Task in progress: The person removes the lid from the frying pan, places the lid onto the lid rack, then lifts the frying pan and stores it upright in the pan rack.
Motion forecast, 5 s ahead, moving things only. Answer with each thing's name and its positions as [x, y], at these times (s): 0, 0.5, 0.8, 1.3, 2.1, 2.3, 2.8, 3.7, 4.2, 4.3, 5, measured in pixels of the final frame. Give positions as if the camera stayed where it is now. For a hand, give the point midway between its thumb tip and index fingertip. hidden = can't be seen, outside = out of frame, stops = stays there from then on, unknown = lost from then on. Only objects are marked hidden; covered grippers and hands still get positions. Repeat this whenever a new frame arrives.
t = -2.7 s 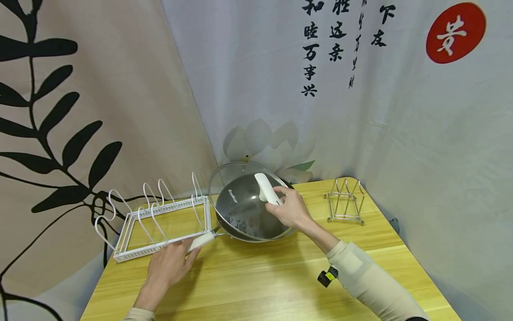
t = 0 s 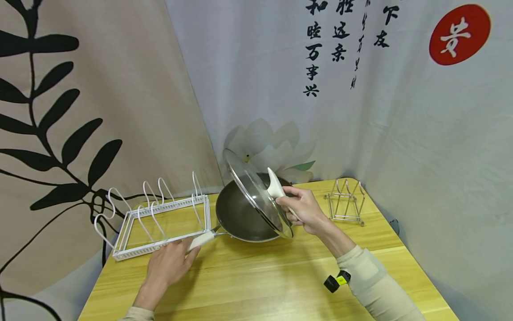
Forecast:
glass lid with white handle: [260, 193] [265, 193] [265, 190] [268, 186] [274, 182] [277, 182] [282, 181] [284, 182] [285, 182] [286, 182] [290, 182]
left hand: [192, 242] [192, 242] [192, 243] [192, 242] [192, 242] [192, 243] [192, 243] [194, 240] [200, 236] [201, 236] [211, 233]
right hand: [271, 194] [274, 193] [275, 193] [279, 192] [286, 190] [288, 190] [293, 191] [295, 190] [296, 191] [297, 192] [301, 191]

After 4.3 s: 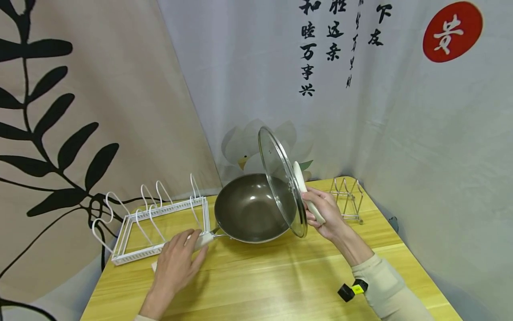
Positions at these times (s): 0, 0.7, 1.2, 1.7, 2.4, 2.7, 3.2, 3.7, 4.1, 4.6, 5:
glass lid with white handle: [283, 182] [287, 182] [288, 182] [291, 182] [298, 182] [302, 182] [310, 182] [318, 181] [325, 181] [332, 181] [337, 180]
left hand: [199, 238] [210, 235] [217, 234] [223, 233] [237, 227] [240, 225] [247, 222] [256, 221] [262, 218] [270, 216] [276, 214]
right hand: [294, 191] [299, 191] [302, 191] [304, 192] [310, 192] [313, 192] [321, 193] [328, 193] [335, 194] [341, 196] [347, 196]

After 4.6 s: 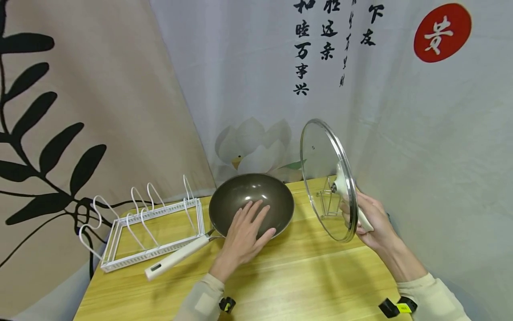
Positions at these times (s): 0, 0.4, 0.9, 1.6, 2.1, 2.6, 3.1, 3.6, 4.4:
glass lid with white handle: [329, 180] [334, 179] [340, 177] [345, 175] [350, 171] [356, 169] [360, 168] [364, 168] [369, 164]
left hand: [266, 217] [272, 214] [279, 211] [285, 208] [293, 205] [301, 203] [308, 201] [312, 200] [318, 201]
right hand: [338, 195] [344, 195] [349, 194] [355, 191] [358, 189] [365, 188] [372, 190] [372, 188] [377, 184]

